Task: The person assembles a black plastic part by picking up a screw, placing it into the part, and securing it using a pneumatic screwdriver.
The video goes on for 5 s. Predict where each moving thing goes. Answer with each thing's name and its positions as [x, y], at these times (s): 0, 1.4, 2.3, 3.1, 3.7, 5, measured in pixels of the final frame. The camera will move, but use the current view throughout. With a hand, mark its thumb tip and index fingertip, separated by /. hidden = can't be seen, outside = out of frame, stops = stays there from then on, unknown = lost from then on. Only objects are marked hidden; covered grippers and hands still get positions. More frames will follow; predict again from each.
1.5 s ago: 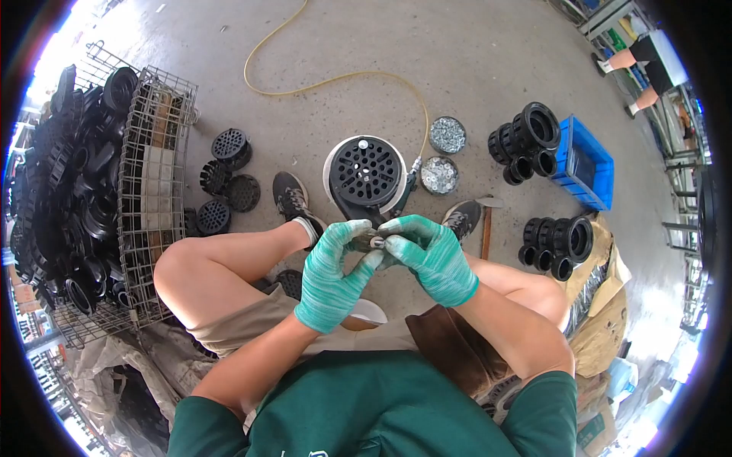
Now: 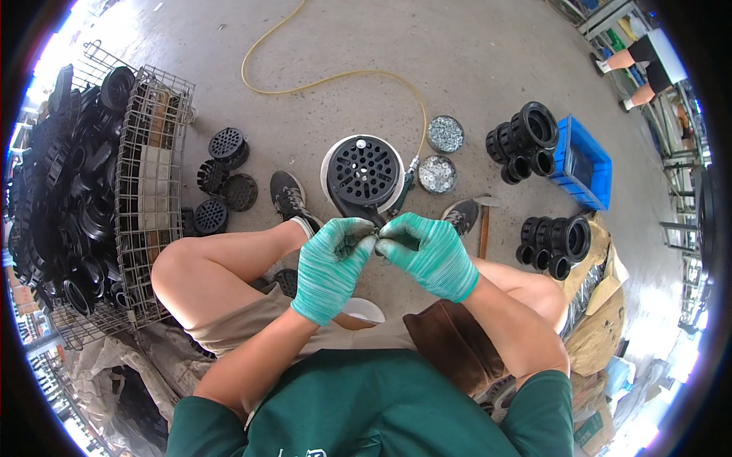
pneumatic screwdriver: [403, 192] [403, 192] [486, 114] [508, 124] [474, 119] [418, 133]
silver screw with washer: [375, 234] [346, 208] [367, 193] [386, 200] [388, 176] hidden
left hand: [369, 241]/[367, 223] [340, 212]/[341, 203] [364, 194]/[368, 192] [387, 202]/[391, 197] [385, 187]/[384, 171] [389, 192]/[387, 176]
right hand: [384, 247]/[384, 234] [414, 214]/[421, 214] [488, 114]/[482, 113] [492, 111]/[498, 94] [420, 116]/[429, 98] [380, 161]/[378, 134]

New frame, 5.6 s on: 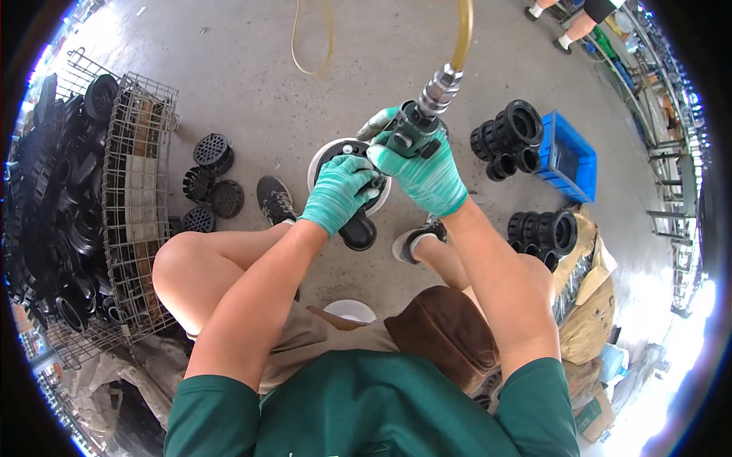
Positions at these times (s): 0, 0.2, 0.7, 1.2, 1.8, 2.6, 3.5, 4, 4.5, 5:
pneumatic screwdriver: [412, 129] [453, 95] [391, 191] stops
silver screw with washer: hidden hidden hidden hidden hidden hidden hidden hidden [424, 154] [367, 220]
left hand: [375, 194]/[375, 178] [369, 190]/[373, 176] [371, 192]/[374, 182] [363, 197]/[368, 185] [363, 201]/[368, 189] [364, 200]/[370, 186] [362, 198]/[368, 184] [365, 198]/[371, 184] [372, 191]/[374, 174] [367, 236]/[363, 217]
right hand: [374, 153]/[372, 128] [425, 96]/[427, 77] [375, 191]/[379, 189] [399, 177]/[403, 182] [438, 144]/[435, 144] [431, 146]/[435, 143] [423, 155]/[422, 154] [407, 184]/[408, 179] [426, 152]/[422, 157] [378, 220]/[373, 220]

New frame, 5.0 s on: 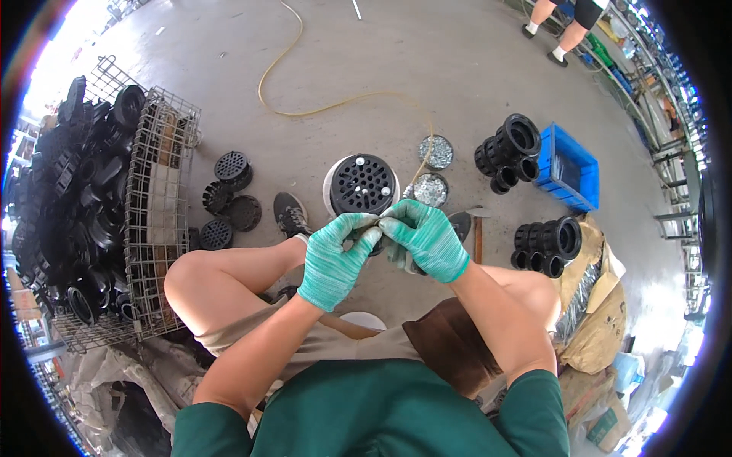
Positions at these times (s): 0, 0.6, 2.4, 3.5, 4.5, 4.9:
pneumatic screwdriver: [405, 199] hidden hidden [468, 134] [441, 134] [386, 127]
silver screw with washer: [377, 221] [374, 229] [349, 217] [366, 207] [357, 209] [337, 188]
left hand: [377, 234]/[374, 218] [366, 234]/[370, 227] [342, 222]/[341, 214] [352, 209]/[354, 201] [353, 210]/[358, 203] [336, 192]/[335, 181]
right hand: [386, 219]/[383, 221] [386, 236]/[381, 230] [381, 230]/[387, 231] [485, 118]/[484, 97] [455, 124]/[465, 104] [379, 131]/[385, 111]

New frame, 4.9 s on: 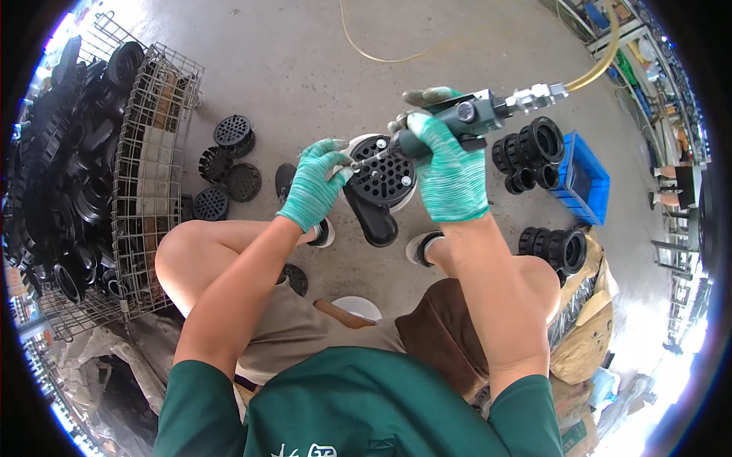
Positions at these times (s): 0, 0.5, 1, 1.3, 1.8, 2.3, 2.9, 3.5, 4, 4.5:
pneumatic screwdriver: [448, 123] [445, 141] [418, 136] [389, 145] [369, 149] [376, 146] [376, 149] [380, 145] [372, 148] [440, 81]
black plastic part with perforated cover: [380, 171] [377, 171] [378, 175] [372, 190] [370, 188] [371, 185] [372, 183] [374, 182] [372, 181] [384, 172]
silver screw with washer: [352, 168] [354, 182] [363, 182] stops
left hand: [351, 172]/[352, 160] [350, 177]/[357, 161] [357, 177]/[366, 162] [363, 179]/[366, 175] [362, 160]/[372, 150] [363, 161]/[372, 147] [363, 162]/[371, 150] [364, 165]/[373, 156] [363, 164]/[372, 157] [367, 170]/[370, 157]
right hand: [421, 118]/[430, 95] [419, 141]/[428, 116] [380, 147]/[384, 119] [352, 161]/[351, 132] [343, 169]/[339, 144] [346, 168]/[342, 144] [347, 170]/[342, 144] [351, 167]/[346, 140] [344, 173]/[338, 146] [397, 90]/[401, 58]

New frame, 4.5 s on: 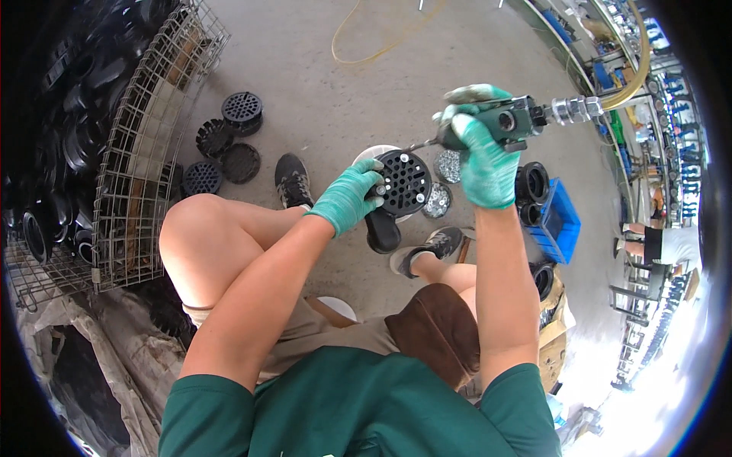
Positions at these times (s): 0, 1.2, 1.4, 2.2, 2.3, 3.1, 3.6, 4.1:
pneumatic screwdriver: [494, 123] [457, 123] [456, 121] [504, 119] [512, 132] [510, 197] [511, 203] [499, 205]
left hand: [381, 178]/[385, 166] [390, 199]/[383, 175] [389, 212]/[380, 180] [421, 171]/[401, 126] [463, 180]/[450, 151] [476, 241]/[467, 201] [472, 254]/[460, 244] [462, 242]/[454, 234]
right hand: [457, 120]/[466, 93] [430, 127]/[436, 109] [428, 126]/[433, 107] [500, 96]/[487, 84] [516, 109]/[495, 97] [509, 176]/[494, 152] [520, 189]/[498, 157] [503, 193]/[481, 161]

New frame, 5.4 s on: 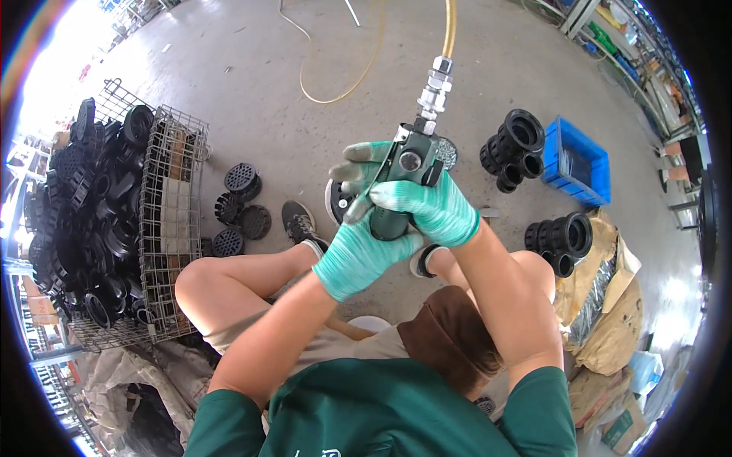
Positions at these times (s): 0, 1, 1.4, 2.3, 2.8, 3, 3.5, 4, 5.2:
pneumatic screwdriver: [405, 177] [401, 185] [409, 170] [397, 190] [430, 123] [449, 119] [406, 148] [408, 167] hidden
black plastic part with perforated cover: [351, 194] [351, 194] [351, 194] [351, 194] [351, 194] [351, 194] [366, 192] stops
left hand: [419, 242]/[401, 204] [419, 251]/[417, 226] [417, 207]/[406, 192] [422, 238]/[413, 229] [387, 181]/[377, 154] [356, 205]/[340, 156] [372, 222]/[357, 178] [377, 222]/[359, 179] [380, 223]/[361, 180]
right hand: [385, 193]/[353, 158] [366, 206]/[369, 187] [384, 164]/[402, 140] [365, 201]/[377, 199] [404, 126]/[401, 103] [414, 118]/[420, 99] [380, 154]/[384, 133] [380, 178]/[378, 160] unknown

